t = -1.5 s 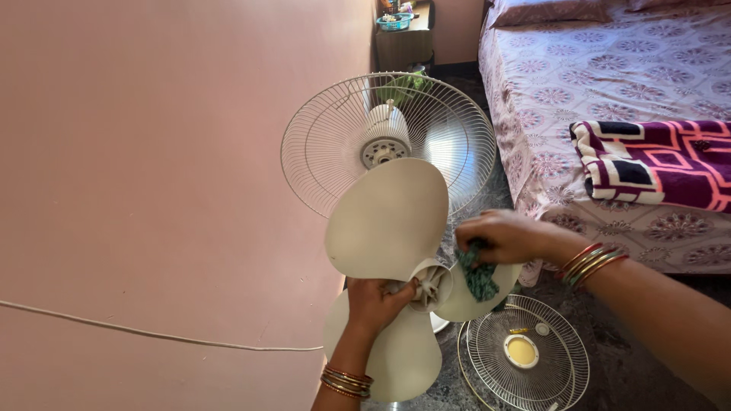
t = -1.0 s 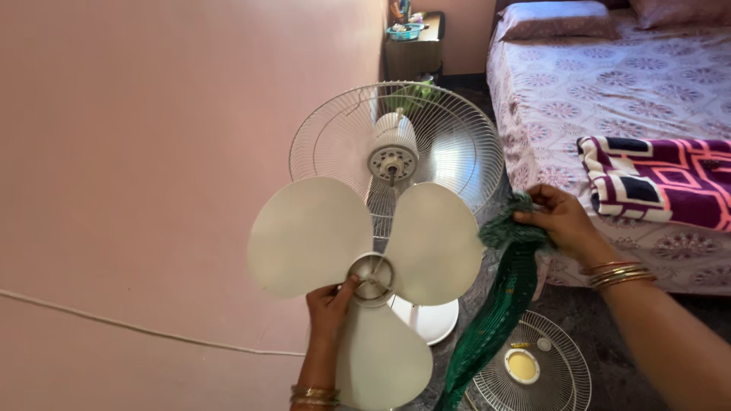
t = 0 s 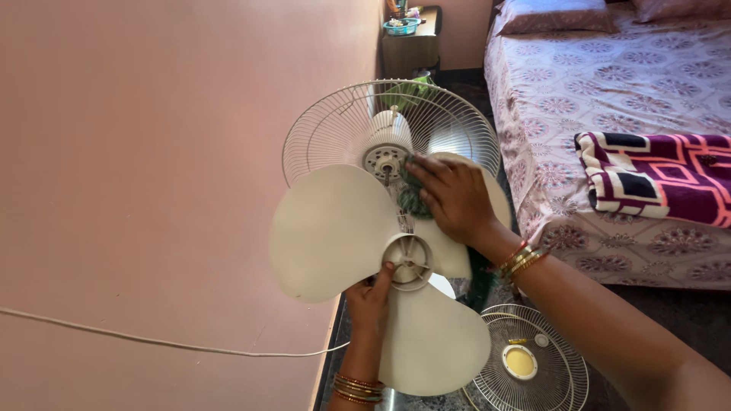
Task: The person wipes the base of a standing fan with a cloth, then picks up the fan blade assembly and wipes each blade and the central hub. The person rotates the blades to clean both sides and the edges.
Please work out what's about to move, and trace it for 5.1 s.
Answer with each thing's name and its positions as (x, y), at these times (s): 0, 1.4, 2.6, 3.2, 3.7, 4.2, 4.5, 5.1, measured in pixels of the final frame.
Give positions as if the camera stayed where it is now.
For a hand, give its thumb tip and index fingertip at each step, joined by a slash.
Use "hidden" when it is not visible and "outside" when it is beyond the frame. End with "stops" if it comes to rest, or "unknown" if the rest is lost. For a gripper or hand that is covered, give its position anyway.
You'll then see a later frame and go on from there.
white three-blade fan propeller: (407, 261) (411, 233) (403, 266) (396, 268) (381, 270) (412, 262) (399, 261) (365, 295)
dark green cloth: (416, 196) (481, 189) (413, 241) (411, 240) (464, 231) (410, 212) (410, 211) (503, 191)
left hand: (389, 263)/(382, 255) (413, 283)/(399, 276) (409, 264)/(380, 258) (393, 261)/(378, 252) (376, 265)/(362, 259) (416, 262)/(401, 259) (406, 267)/(382, 255) (374, 294)/(357, 284)
right hand: (430, 191)/(420, 164) (484, 207)/(479, 195) (444, 258)/(426, 237) (430, 261)/(423, 237) (483, 226)/(475, 214) (424, 232)/(421, 216) (426, 225)/(417, 213) (491, 177)/(489, 170)

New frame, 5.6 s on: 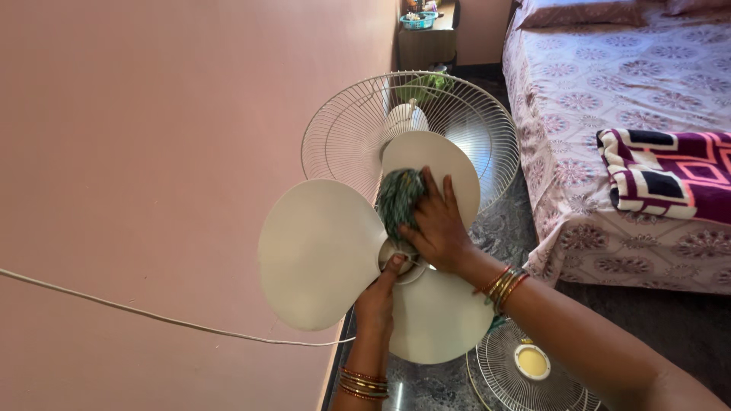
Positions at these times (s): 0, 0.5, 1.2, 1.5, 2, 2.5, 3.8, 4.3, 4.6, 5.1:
white three-blade fan propeller: (401, 259) (398, 264) (401, 275) (398, 274) (382, 270) (372, 246) (360, 243) (298, 243) (325, 235) (372, 227)
dark green cloth: (401, 201) (415, 164) (428, 168) (399, 197) (455, 188) (434, 350) (426, 206) (437, 267) (443, 263) (433, 207)
left hand: (399, 256)/(384, 246) (404, 272)/(385, 261) (405, 279)/(388, 263) (400, 277)/(387, 265) (378, 271)/(365, 257) (359, 249)/(372, 239) (363, 252)/(369, 240) (306, 248)/(323, 230) (324, 246)/(345, 228) (333, 253)/(376, 253)
right hand: (404, 229)/(408, 205) (409, 177)/(418, 163) (417, 185)/(431, 174) (395, 217)/(406, 187) (452, 185)/(450, 188) (464, 251)/(460, 241) (441, 201)/(436, 205) (448, 233)/(438, 244) (434, 226)/(428, 228) (432, 233)/(435, 229)

